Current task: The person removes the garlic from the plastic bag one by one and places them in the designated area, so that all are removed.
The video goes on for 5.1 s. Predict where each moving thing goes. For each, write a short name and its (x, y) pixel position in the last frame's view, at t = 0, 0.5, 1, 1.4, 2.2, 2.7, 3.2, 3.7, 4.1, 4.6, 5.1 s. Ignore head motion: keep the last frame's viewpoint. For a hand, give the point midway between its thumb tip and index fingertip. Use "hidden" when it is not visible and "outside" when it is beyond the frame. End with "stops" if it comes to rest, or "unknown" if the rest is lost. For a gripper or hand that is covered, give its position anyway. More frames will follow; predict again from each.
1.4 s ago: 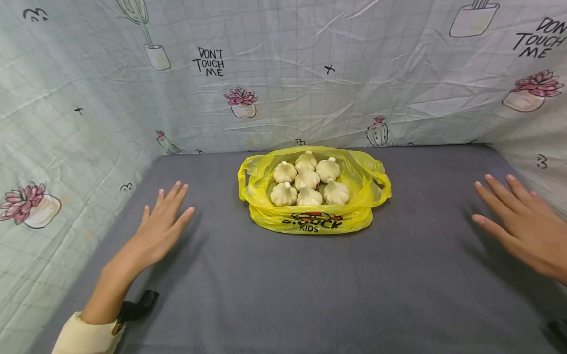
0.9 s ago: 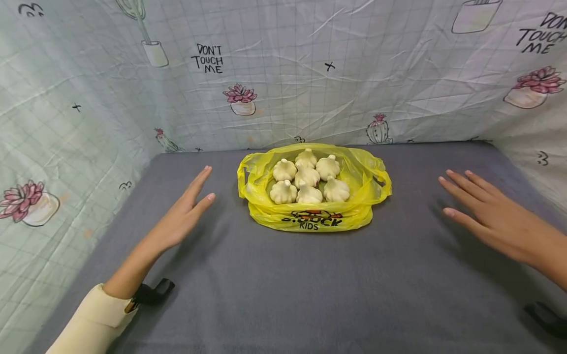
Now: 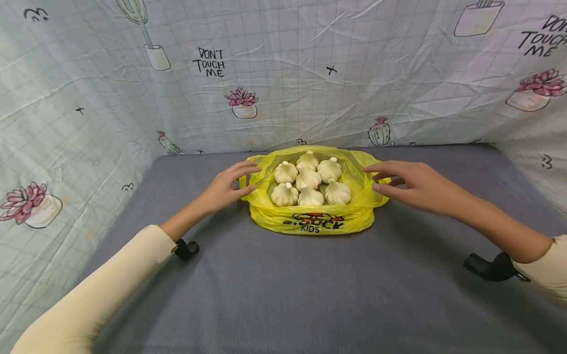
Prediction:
white garlic bulb: (338, 194) (338, 194) (338, 194) (338, 194) (339, 201) (346, 197) (352, 190) (371, 188) (385, 185) (394, 184) (402, 182)
left hand: (257, 178) (258, 180) (260, 184) (259, 187) (255, 197) stops
right hand: (367, 179) (347, 175) (336, 177) (331, 184) (330, 192) (337, 188) (345, 181) (364, 178) (382, 174) (393, 173) (401, 171)

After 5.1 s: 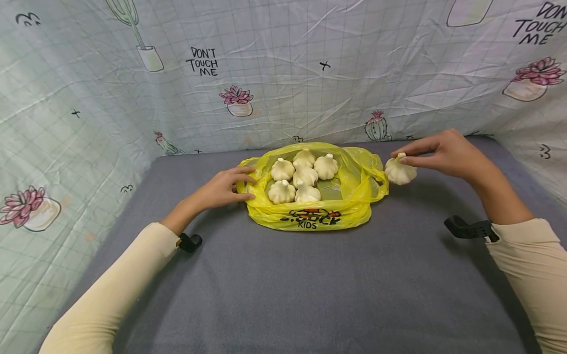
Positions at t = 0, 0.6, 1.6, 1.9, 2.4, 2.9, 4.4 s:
white garlic bulb: (400, 170) (405, 168) (402, 159) (403, 160) (403, 161) (400, 155) (400, 155)
right hand: (399, 160) (403, 157) (401, 147) (404, 146) (403, 147) (400, 140) (328, 156)

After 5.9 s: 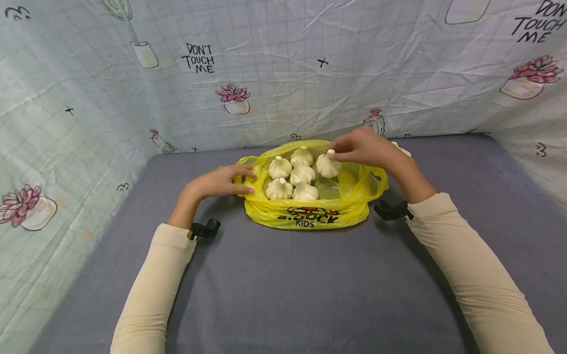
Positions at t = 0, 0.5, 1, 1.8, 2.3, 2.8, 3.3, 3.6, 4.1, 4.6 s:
white garlic bulb: (329, 164) (344, 162) (410, 162) (446, 174) (444, 175) (442, 174) (440, 168) (440, 165) (437, 162) (432, 160)
right hand: (327, 157) (345, 155) (417, 152) (457, 164) (455, 165) (450, 165) (448, 159) (446, 155) (442, 151) (436, 150)

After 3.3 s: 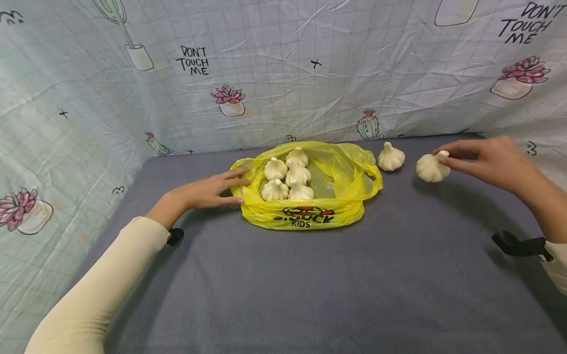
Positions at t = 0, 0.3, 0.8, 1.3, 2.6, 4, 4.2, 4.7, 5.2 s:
right hand: (440, 158) (438, 155) (434, 151) (429, 149) (422, 132) (331, 171) (320, 170) (294, 159) (287, 149)

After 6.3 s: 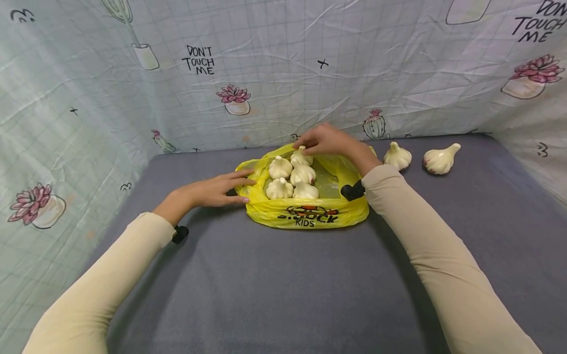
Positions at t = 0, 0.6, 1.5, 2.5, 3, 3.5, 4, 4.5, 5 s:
white garlic bulb: (301, 157) (308, 157) (373, 163) (450, 179) (454, 178) (465, 177) (471, 176) (475, 174) (477, 172)
right hand: (296, 152) (302, 151) (377, 159) (459, 169) (463, 168) (474, 167) (480, 163) (483, 161) (486, 161)

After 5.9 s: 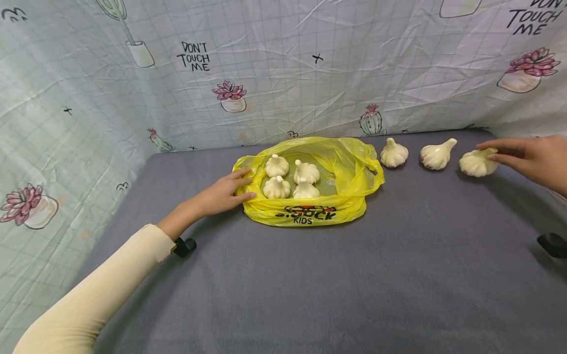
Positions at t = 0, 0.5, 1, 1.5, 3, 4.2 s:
white garlic bulb: (478, 163) (477, 163) (474, 163) (465, 163) hidden (463, 163)
right hand: (485, 150) (484, 151) (482, 151) (472, 151) (405, 160) (350, 175)

